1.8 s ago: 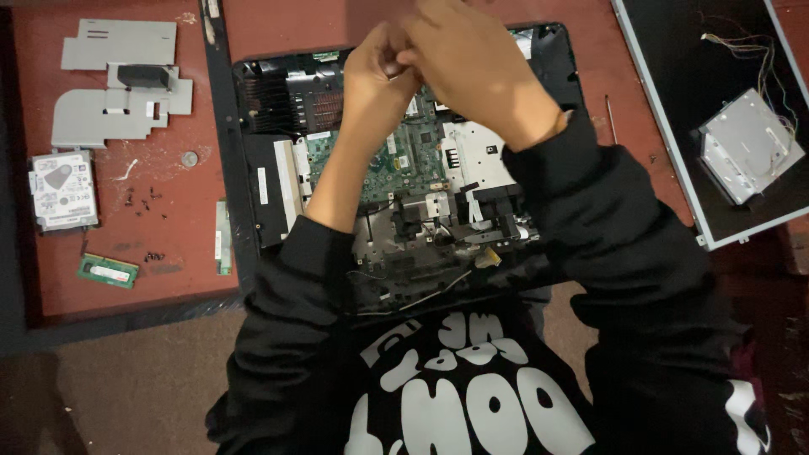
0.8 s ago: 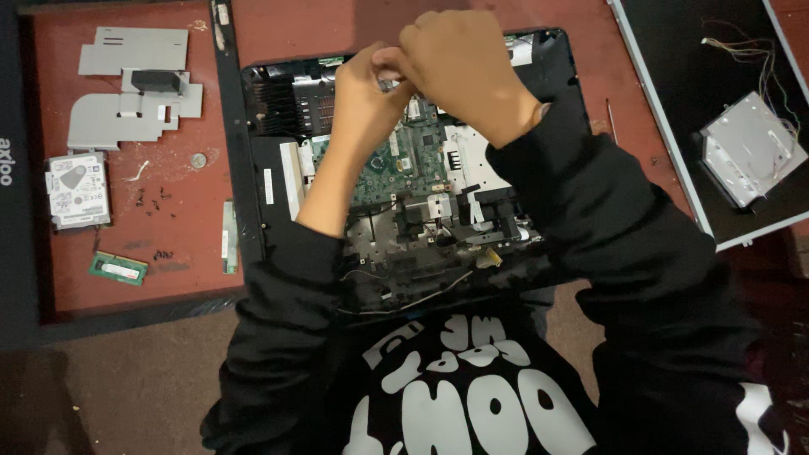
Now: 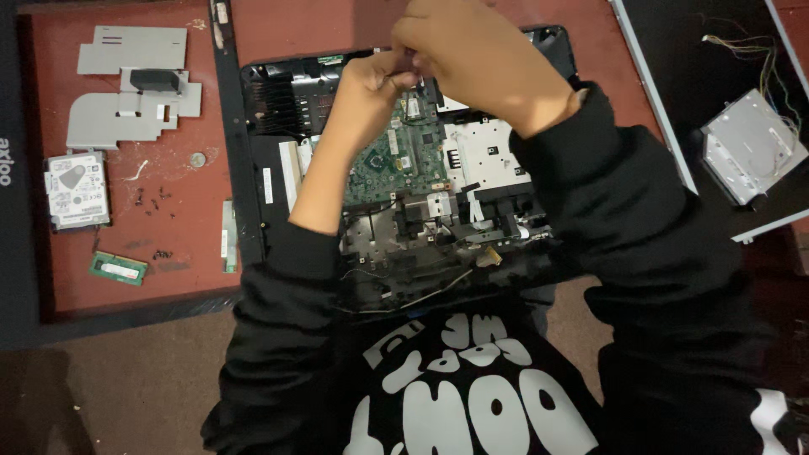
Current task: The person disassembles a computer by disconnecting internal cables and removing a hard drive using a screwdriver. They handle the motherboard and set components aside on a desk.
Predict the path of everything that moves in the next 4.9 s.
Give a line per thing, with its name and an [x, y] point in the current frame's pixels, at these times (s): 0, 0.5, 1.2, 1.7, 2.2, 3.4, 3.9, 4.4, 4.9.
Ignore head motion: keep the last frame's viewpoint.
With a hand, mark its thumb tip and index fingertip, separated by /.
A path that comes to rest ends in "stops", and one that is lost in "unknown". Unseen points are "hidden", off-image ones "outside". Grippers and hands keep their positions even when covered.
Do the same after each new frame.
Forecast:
red-collared screwdriver with clear handle: [408, 63] hidden hidden hidden [398, 64] [390, 52] [412, 161] hidden hidden
left hand: [420, 70]/[423, 69] [404, 79]/[396, 78] [414, 91]/[412, 81] [420, 83]/[416, 61] [402, 71]/[413, 76] [375, 68]/[392, 63] [410, 183]/[410, 171] [418, 198]/[412, 172] [420, 205]/[411, 197]
right hand: [424, 43]/[420, 54] [395, 44]/[429, 65] [400, 67]/[447, 71] [418, 54]/[420, 58] [423, 58]/[408, 63] [393, 68]/outside [407, 131]/[403, 126] [418, 117]/[411, 108] [411, 115]/[410, 117]

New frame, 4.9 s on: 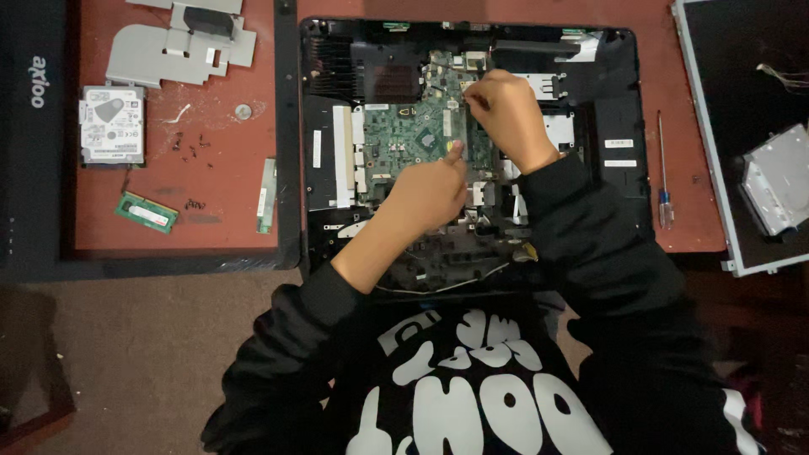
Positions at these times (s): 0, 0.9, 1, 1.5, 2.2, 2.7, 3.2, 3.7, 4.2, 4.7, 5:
right hand: [468, 96]/[466, 98] [469, 102]/[468, 99] [469, 102]/[469, 103] [471, 104]/[468, 99] [454, 92]/[458, 97] [456, 71]/[459, 67] [450, 77]/[453, 78] stops

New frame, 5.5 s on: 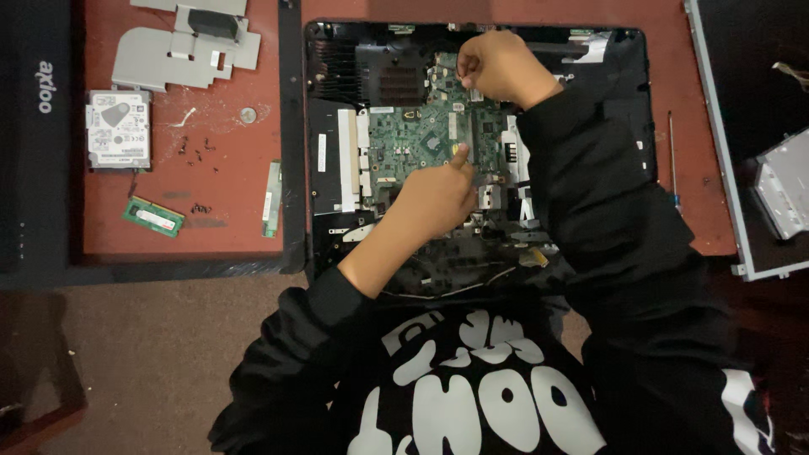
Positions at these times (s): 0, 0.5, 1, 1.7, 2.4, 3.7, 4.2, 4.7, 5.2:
left hand: [472, 193]/[461, 186] [473, 194]/[461, 184] [472, 193]/[459, 189] [472, 193]/[460, 185] [472, 194]/[459, 189] [474, 194]/[461, 180] [466, 194]/[460, 173] [427, 256]/[436, 242] [167, 232]/[159, 227]
right hand: [472, 74]/[463, 80] [463, 81]/[466, 83] [469, 78]/[465, 83] [470, 78]/[470, 77] [481, 72]/[473, 90] [465, 96]/[481, 85] [457, 81]/[481, 87] [446, 276]/[426, 227] [532, 238]/[514, 243]

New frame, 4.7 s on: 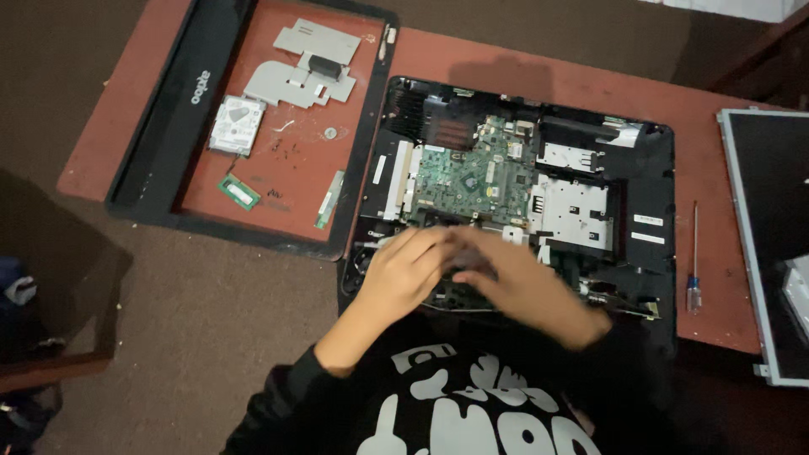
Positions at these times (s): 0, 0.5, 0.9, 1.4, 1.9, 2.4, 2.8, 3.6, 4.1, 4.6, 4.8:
red-collared screwdriver with clear handle: hidden [517, 277] [541, 287] [527, 280] [693, 279] [596, 254] stops
narrow green circuit board strip: [330, 200] [330, 200] [330, 200] [333, 188] [368, 189] [482, 248] [467, 243] [464, 256] stops
left hand: [445, 258]/[455, 248] [245, 203]/[241, 198] [251, 199]/[241, 191] [330, 212]/[313, 206] [345, 215]/[346, 204] [459, 252]/[466, 239] [453, 251]/[458, 234] [420, 260]/[427, 241] [422, 259]/[435, 247] [429, 257]/[440, 249] [428, 259]/[437, 255]
right hand: [457, 277]/[449, 233] [539, 265]/[524, 270] [575, 275]/[560, 278] [557, 274]/[547, 272] [680, 283]/[693, 275] [551, 267]/[553, 239] [486, 257]/[490, 243] [489, 271]/[489, 258] [486, 274]/[487, 261] stops

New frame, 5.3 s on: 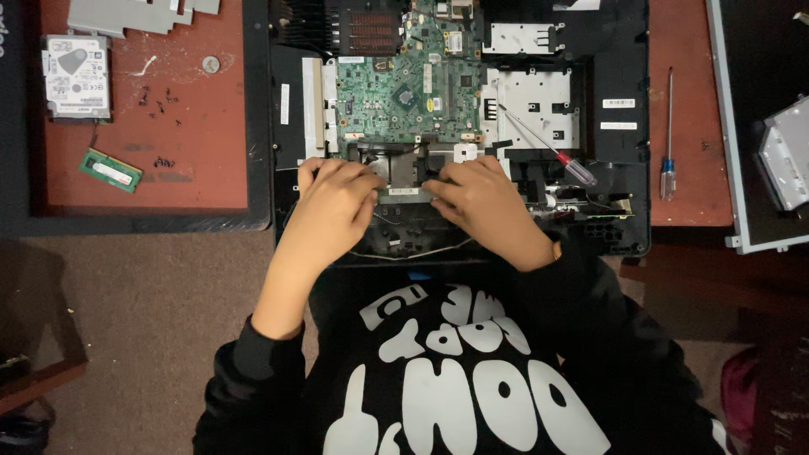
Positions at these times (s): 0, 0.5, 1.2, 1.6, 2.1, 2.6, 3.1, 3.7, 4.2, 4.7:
blue-collared screwdriver: [669, 144] [669, 144] [669, 144] [669, 144] [669, 144] [657, 150] outside [745, 215] [754, 217] [673, 182]
narrow green circuit board strip: [404, 195] [413, 196] [431, 190] [428, 186] [419, 188] [409, 193] [414, 192] [417, 198] [422, 191] [424, 195]
left hand: [374, 197]/[380, 190] [397, 209]/[394, 195] [405, 191]/[403, 191] [409, 188]/[409, 190] [429, 230]/[417, 205] [428, 233]/[416, 200] [424, 232]/[416, 200] [425, 239]/[418, 209] [425, 233]/[418, 206] [432, 236]/[424, 199]
right hand: [436, 203]/[429, 189] [438, 208]/[431, 183] [452, 201]/[456, 190] [450, 194]/[448, 192] [468, 210]/[470, 186] [660, 172]/[674, 173] outside [780, 237]/[765, 224] [786, 241]/[770, 227] [674, 224]/[664, 183]

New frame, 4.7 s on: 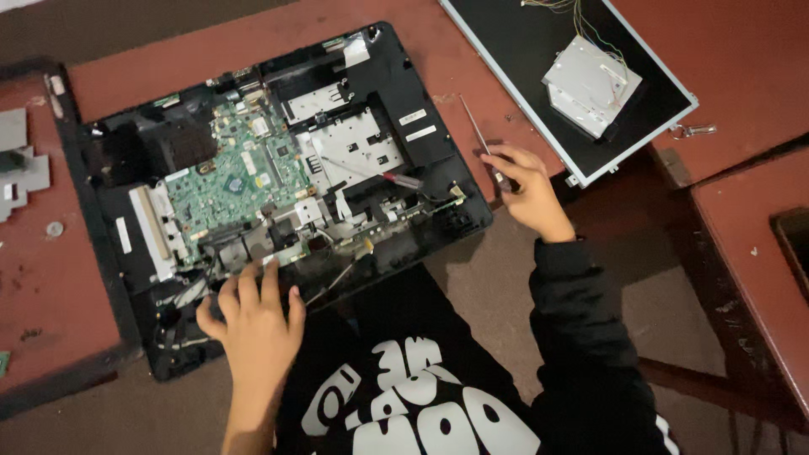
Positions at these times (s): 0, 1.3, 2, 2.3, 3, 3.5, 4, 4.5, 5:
red-collared screwdriver with clear handle: [382, 176] [382, 176] [349, 149] [349, 256] [343, 263] [367, 269] [381, 382] [376, 294] [391, 301]
blue-collared screwdriver: [489, 157] [475, 143] stops
tiny dark screw: hidden [350, 267] [267, 285] [266, 294] [255, 302] [288, 302] [304, 346] [279, 329] [272, 336]
left hand: [293, 291]/[272, 261] [358, 276]/[357, 272] [274, 289]/[269, 284] [268, 297]/[257, 295] [255, 304]/[250, 301] [286, 306]/[282, 298] [302, 344]/[301, 345] [265, 326]/[274, 326] [277, 336]/[259, 327]
right hand: [514, 188]/[482, 160] [348, 268]/[339, 269] [362, 162]/[354, 161] [330, 270]/[304, 264] [322, 281]/[295, 270] [337, 286]/[321, 283] [341, 354]/[310, 369] [298, 320]/[295, 321] [313, 321]/[305, 324]

